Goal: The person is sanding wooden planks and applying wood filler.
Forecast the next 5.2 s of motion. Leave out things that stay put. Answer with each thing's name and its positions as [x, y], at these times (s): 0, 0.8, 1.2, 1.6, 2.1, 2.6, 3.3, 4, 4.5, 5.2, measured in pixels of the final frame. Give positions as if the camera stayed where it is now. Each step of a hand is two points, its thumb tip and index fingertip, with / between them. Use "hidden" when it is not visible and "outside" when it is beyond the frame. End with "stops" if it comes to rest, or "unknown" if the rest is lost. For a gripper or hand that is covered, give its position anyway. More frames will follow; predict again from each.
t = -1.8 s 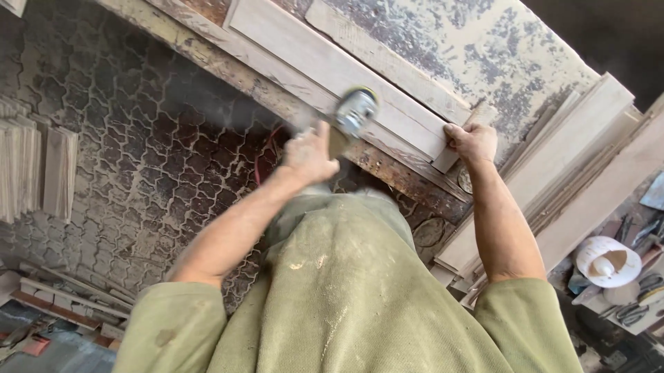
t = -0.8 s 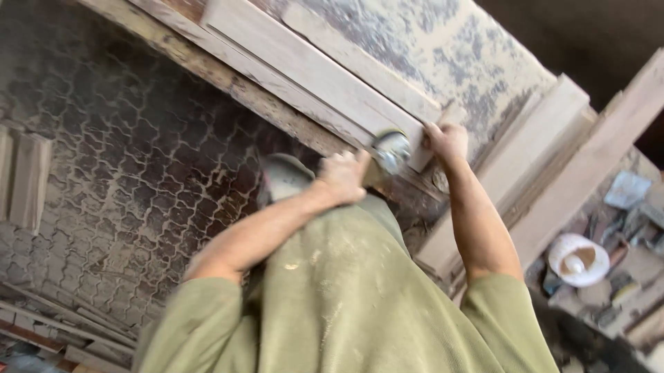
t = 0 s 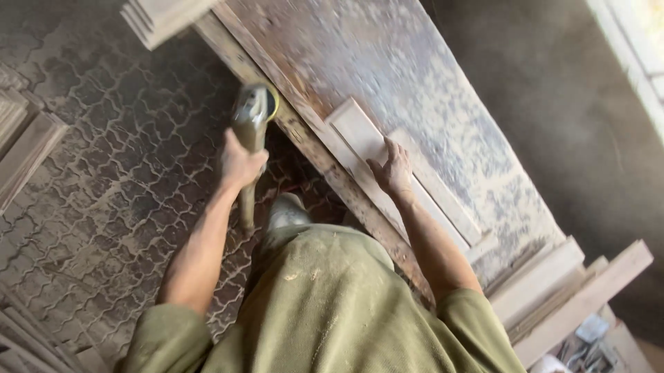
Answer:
angle grinder sander with yellow pad: [250, 135] [188, 200] [164, 165] [195, 166] [212, 188] [222, 213] [249, 160] [358, 185] [385, 217] [320, 141]
pale wooden plank: [399, 181] outside outside hidden hidden hidden hidden hidden hidden hidden
pale wooden plank: [534, 282] [534, 282] [534, 282] [534, 282] [499, 319] [403, 214] [380, 173] [367, 155] stops
left hand: [270, 156]/[243, 132] [187, 193]/[189, 200] [172, 166]/[169, 168] [204, 173]/[207, 176] [226, 181]/[198, 177] [242, 215]/[221, 211] [258, 183]/[244, 158] [346, 204]/[346, 171] [363, 230]/[370, 203] [321, 162]/[312, 128]
right hand: [367, 162]/[385, 138] outside outside [380, 209]/[379, 202] [430, 303]/[468, 325] [376, 238]/[396, 213] [375, 216]/[392, 201] [391, 259]/[403, 253] [399, 255]/[418, 254] [405, 241]/[425, 244]

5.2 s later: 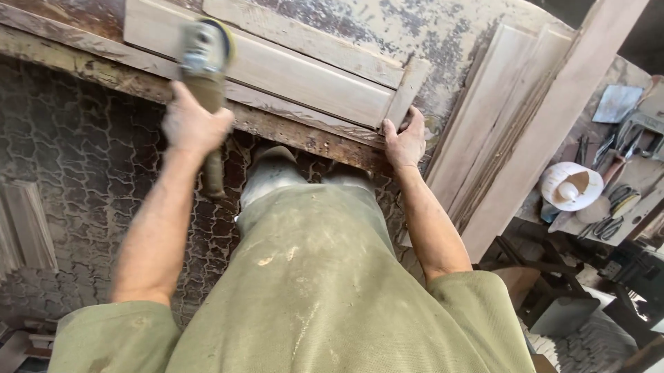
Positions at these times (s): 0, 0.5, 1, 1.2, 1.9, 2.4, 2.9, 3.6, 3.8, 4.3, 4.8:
angle grinder sander with yellow pad: [204, 93] [334, 126] [148, 85] [249, 112] [219, 111] [306, 122] [252, 115] [309, 131] [336, 151] [109, 206] [163, 264]
pale wooden plank: [265, 64] [265, 64] [265, 66] [266, 72] [275, 73] [264, 65] [268, 65] [255, 73] [255, 73] [260, 110] [257, 104]
left hand: [225, 114]/[185, 87] [324, 160]/[309, 128] [179, 106]/[132, 79] [253, 138]/[229, 105] [230, 133]/[196, 107] [299, 155]/[283, 124] [253, 148]/[226, 118] [299, 165]/[282, 135] [320, 182]/[311, 155] [140, 206]/[118, 206] [159, 260]/[157, 263]
right hand: [385, 121]/[411, 107] [398, 112]/[421, 108] [386, 101]/[421, 103] [389, 99]/[424, 105] [394, 106]/[431, 107] [390, 95]/[426, 96] [391, 101]/[423, 105] [407, 97]/[418, 107] [409, 99]/[423, 105] [241, 114]/[243, 90] [251, 110]/[264, 103]

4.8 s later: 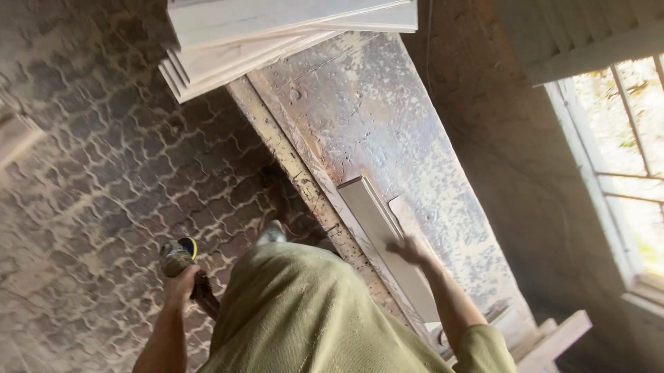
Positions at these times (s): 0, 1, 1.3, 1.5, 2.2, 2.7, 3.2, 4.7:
angle grinder sander with yellow pad: [189, 275] [200, 244] [215, 247] [222, 244] [237, 264] [267, 257] [354, 228] [357, 214]
pale wooden plank: [392, 247] [335, 154] stops
pale wooden plank: outside outside outside outside [463, 336] [433, 266] [425, 280] [396, 259]
left hand: [196, 270]/[179, 268] [213, 248]/[205, 251] [226, 251]/[211, 250] [231, 247]/[218, 244] [256, 259]/[231, 255] [280, 260]/[261, 245] [352, 251]/[346, 227] [357, 230]/[353, 207]
right hand: [387, 246]/[393, 249] [366, 95]/[380, 88] [415, 242]/[429, 238] [452, 352]/[469, 358] [417, 372]/[451, 368] [399, 277]/[417, 264] [420, 329]/[431, 319] [436, 334]/[440, 332]

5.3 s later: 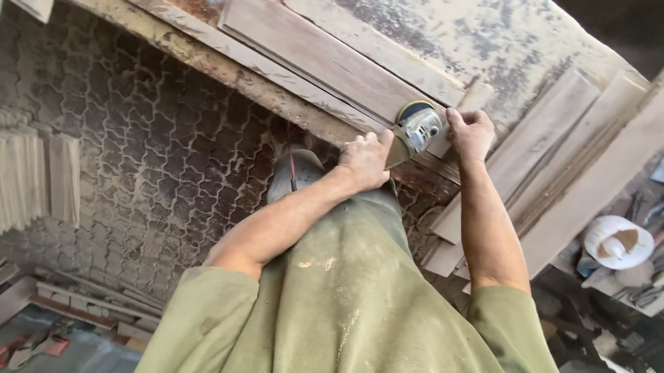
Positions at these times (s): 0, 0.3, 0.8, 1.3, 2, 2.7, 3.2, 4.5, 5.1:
angle grinder sander with yellow pad: [405, 143] [260, 82] [380, 128] [311, 97] [386, 156] [123, 177] [147, 207] [159, 192] [191, 191]
pale wooden plank: [334, 64] [332, 69] [339, 66] [350, 68] [349, 69] [290, 68] outside hidden hidden
pale wooden plank with knot: [524, 145] [524, 145] [524, 145] [524, 145] [524, 145] [524, 145] [524, 145] [524, 145] [493, 162]
left hand: [382, 167]/[372, 138] [274, 111]/[240, 80] [359, 158]/[353, 121] [304, 130]/[283, 96] [361, 180]/[360, 149] [140, 175]/[132, 181] [146, 202]/[155, 208] [161, 181]/[161, 185] [194, 174]/[185, 182]
right hand: [451, 114]/[457, 123] [439, 112]/[451, 117] [440, 113]/[455, 123] [455, 107]/[469, 115] [465, 110]/[471, 123] [287, 65]/[309, 38] outside [451, 190]/[492, 199] [432, 196]/[471, 177]

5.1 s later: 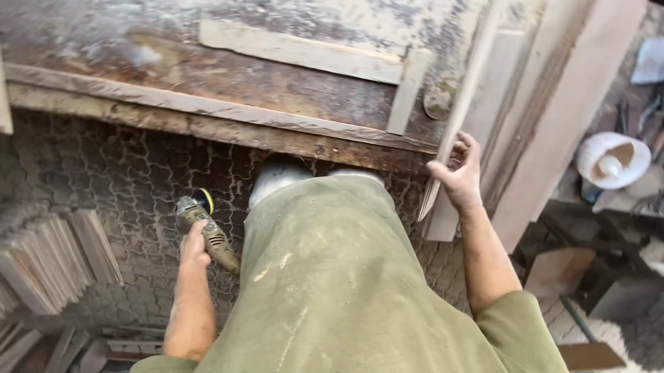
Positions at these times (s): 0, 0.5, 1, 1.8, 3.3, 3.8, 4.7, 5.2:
angle grinder sander with yellow pad: [207, 233] [206, 229] [214, 134] [360, 141] [155, 152] [137, 101] [120, 140] [112, 160]
pale wooden plank with knot: [462, 104] [295, 80] [322, 92] [285, 116] stops
white plastic tub of filler powder: [612, 161] [612, 161] [612, 161] [612, 161] [612, 161] [612, 161] [612, 161] [541, 116]
small white glue bottle: [609, 166] [609, 166] [609, 166] [609, 166] [609, 166] [609, 166] [609, 166] [557, 117]
left hand: [205, 216]/[201, 227] [208, 220]/[194, 223] [220, 149]/[194, 132] [347, 175]/[330, 146] [164, 157]/[124, 140] [113, 110]/[143, 89] [131, 119]/[106, 124] [445, 123]/[432, 123]
right hand: [424, 162]/[460, 131] [334, 111]/[321, 86] [385, 125]/[375, 102] [404, 141]/[406, 129] [204, 220]/[202, 170] [197, 195]/[200, 166] [532, 149]/[552, 145] [501, 156]/[511, 151]

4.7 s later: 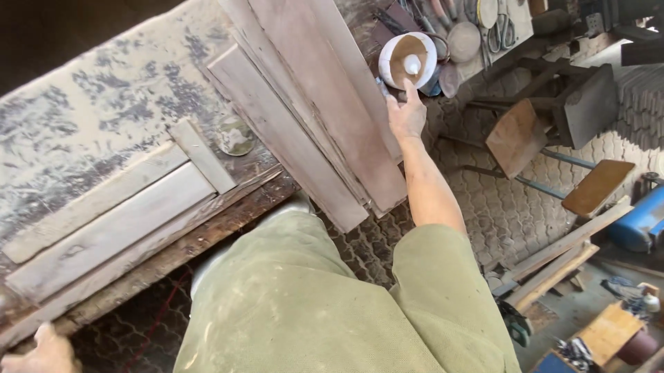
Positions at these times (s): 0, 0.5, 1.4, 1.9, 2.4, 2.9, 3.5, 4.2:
angle grinder sander with yellow pad: [43, 346] [51, 364] [51, 364] [51, 364] [51, 364] [51, 364] [51, 364] hidden
white plastic tub of filler powder: [408, 61] [339, 103] [181, 100] [143, 138] stops
small white glue bottle: [412, 64] [346, 100] [192, 250] [138, 256] [139, 253] [150, 249] [145, 254] [128, 283]
left hand: [43, 319]/[24, 340] [256, 173]/[245, 182] [203, 246]/[191, 245] [144, 250]/[146, 264] [144, 249]/[145, 264] [156, 246]/[156, 257] [144, 256]/[148, 261] [124, 275]/[134, 287]
right hand: [393, 99]/[406, 85] [354, 138]/[356, 130] [216, 128]/[217, 110] [163, 124]/[165, 124] [148, 144]/[143, 145] [147, 163]/[147, 160] [132, 239]/[129, 238] [114, 247]/[112, 245]

